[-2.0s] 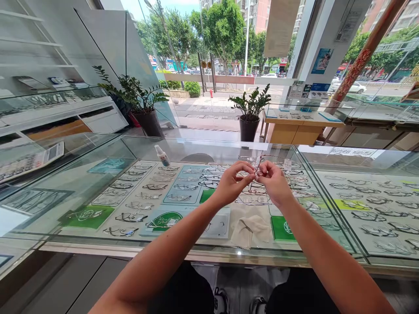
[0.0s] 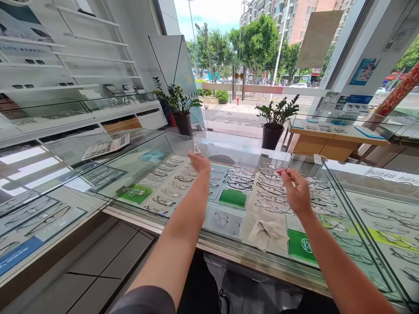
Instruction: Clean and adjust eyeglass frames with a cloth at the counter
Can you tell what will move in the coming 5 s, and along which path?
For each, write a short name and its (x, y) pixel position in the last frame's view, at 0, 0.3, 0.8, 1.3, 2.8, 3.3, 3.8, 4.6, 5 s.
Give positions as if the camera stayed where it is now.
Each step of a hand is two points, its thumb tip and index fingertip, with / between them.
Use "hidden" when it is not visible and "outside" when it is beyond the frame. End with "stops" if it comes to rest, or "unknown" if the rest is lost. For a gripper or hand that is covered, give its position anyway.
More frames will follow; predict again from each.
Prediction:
thin metal-frame eyeglasses: (278, 167) (281, 164) (279, 167) (277, 171) (286, 172) (284, 173) (296, 169) stops
small spray bottle: (197, 153) (203, 148) (249, 163) (261, 171) (211, 153) stops
beige cleaning cloth: (268, 235) (268, 235) (268, 235) (268, 235) (268, 235) (268, 235) (268, 235) (275, 239) (279, 192)
left hand: (202, 156)/(191, 151) (209, 149)/(206, 145) (241, 142)/(249, 168) (267, 164)/(264, 175) (218, 149)/(215, 150) unknown
right hand: (283, 172)/(277, 174) (286, 171)/(279, 172) (283, 172)/(274, 176) (276, 175)/(267, 182) (290, 167)/(282, 171) (291, 166)/(283, 171) (298, 162)/(291, 166) (297, 161)/(289, 167) (302, 161)/(294, 166)

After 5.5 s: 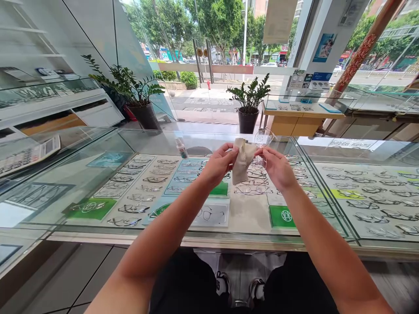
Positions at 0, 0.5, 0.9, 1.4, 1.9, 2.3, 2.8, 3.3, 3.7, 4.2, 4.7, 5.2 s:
thin metal-frame eyeglasses: (257, 149) (255, 149) (250, 155) (246, 156) (248, 153) (247, 153) stops
left hand: (242, 148)/(237, 151) (239, 147)/(238, 150) (241, 147)/(240, 150) (245, 151)/(245, 155) (249, 157)/(250, 152) (248, 156)/(252, 150) (251, 159)/(250, 158) (249, 157)/(248, 157) (243, 150)/(249, 152) (248, 160)/(251, 151) (251, 159)/(247, 157) (243, 149)/(247, 154)
right hand: (264, 149)/(258, 153) (263, 151)/(257, 156) (255, 159)/(249, 166) (251, 162)/(247, 171) (252, 161)/(247, 168) (251, 161)/(246, 167) (249, 164)/(244, 170) (247, 167)/(245, 178) (251, 163)/(249, 175) (254, 161)/(251, 172) (248, 165)/(247, 176) (250, 163)/(248, 174)

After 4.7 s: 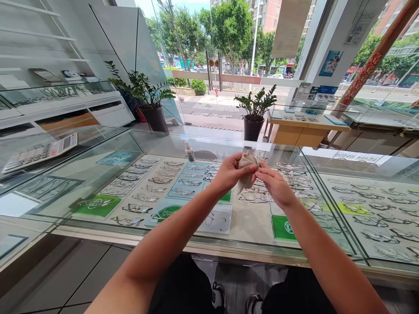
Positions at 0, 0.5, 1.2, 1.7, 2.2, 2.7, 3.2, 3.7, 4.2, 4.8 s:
thin metal-frame eyeglasses: (253, 161) (253, 163) (254, 165) (254, 164) (253, 163) (252, 164) (258, 161) (265, 169) stops
beige cleaning cloth: (247, 171) (246, 173) (245, 174) (246, 173) (246, 173) (245, 174) (248, 172) (253, 181) stops
left hand: (259, 166)/(255, 164) (251, 157)/(255, 162) (256, 162)/(252, 164) (257, 169)/(254, 163) (258, 171)/(253, 162) (251, 156)/(250, 163) (250, 156)/(253, 157) (258, 164)/(258, 172) (261, 169)/(261, 176) (265, 178)/(265, 171)
right hand: (255, 172)/(253, 183) (257, 170)/(254, 181) (254, 173)/(253, 184) (256, 172)/(255, 183) (256, 171)/(254, 181) (252, 172)/(250, 183) (264, 164)/(259, 172) (273, 157)/(266, 162) stops

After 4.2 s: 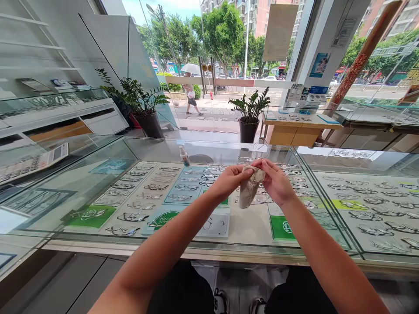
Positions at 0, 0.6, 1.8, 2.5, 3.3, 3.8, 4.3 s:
left hand: (255, 171)/(256, 177) (260, 179)/(260, 172) (260, 178)/(260, 173) (256, 172)/(256, 170) stops
right hand: (262, 160)/(255, 165) (264, 160)/(257, 163) (259, 161)/(253, 166) (245, 181)/(244, 165) (254, 173)/(250, 160) stops

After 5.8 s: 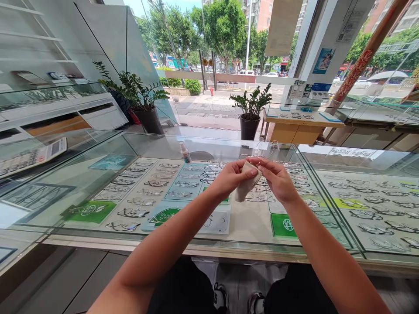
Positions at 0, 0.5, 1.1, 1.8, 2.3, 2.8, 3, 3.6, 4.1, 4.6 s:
thin metal-frame eyeglasses: (259, 166) (256, 165) (258, 167) (259, 169) (265, 158) (255, 161) (251, 162) (258, 161) (263, 162) (302, 141)
beige cleaning cloth: (247, 181) (248, 182) (249, 183) (248, 184) (245, 175) (241, 157) (244, 159) (254, 182) (257, 179) (260, 223)
left hand: (259, 171)/(259, 170) (256, 165)/(258, 167) (258, 169)/(263, 172) (255, 161)/(257, 172) (243, 151)/(241, 162) (239, 149)/(232, 158) (247, 156)/(239, 163) (258, 165)/(249, 172) (263, 169)/(256, 175) (279, 203)/(268, 202)
right hand: (258, 167)/(251, 161) (256, 170)/(246, 162) (263, 161)/(253, 161) (261, 162)/(256, 160) (275, 156)/(271, 155) (255, 168)/(253, 173) (251, 171)/(250, 176) (261, 166)/(256, 167) (263, 168)/(256, 166) (294, 154)/(286, 158)

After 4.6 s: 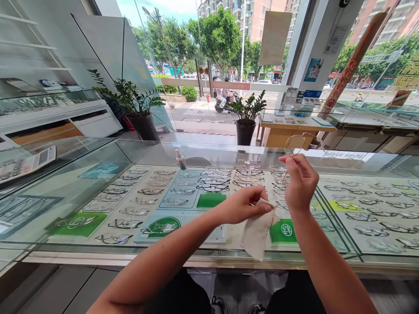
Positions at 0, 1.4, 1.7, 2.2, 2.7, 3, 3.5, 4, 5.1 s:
thin metal-frame eyeglasses: (295, 147) (253, 170) (252, 161) (265, 95) (258, 107) (261, 108) (264, 110) (264, 111) (265, 115)
left hand: (275, 208)/(265, 207) (255, 181)/(249, 160) (254, 171)/(246, 149) (252, 107)/(229, 79) (253, 117)/(228, 95) (252, 119)/(232, 99) (251, 119)/(235, 98) (250, 121)/(237, 100) (256, 124)/(245, 104)
right hand: (288, 159)/(281, 163) (262, 174)/(260, 182) (264, 163)/(259, 171) (280, 122)/(298, 85) (278, 119)/(286, 101) (280, 120)/(291, 103) (281, 119)/(293, 103) (282, 121)/(290, 105) (284, 125)/(289, 111)

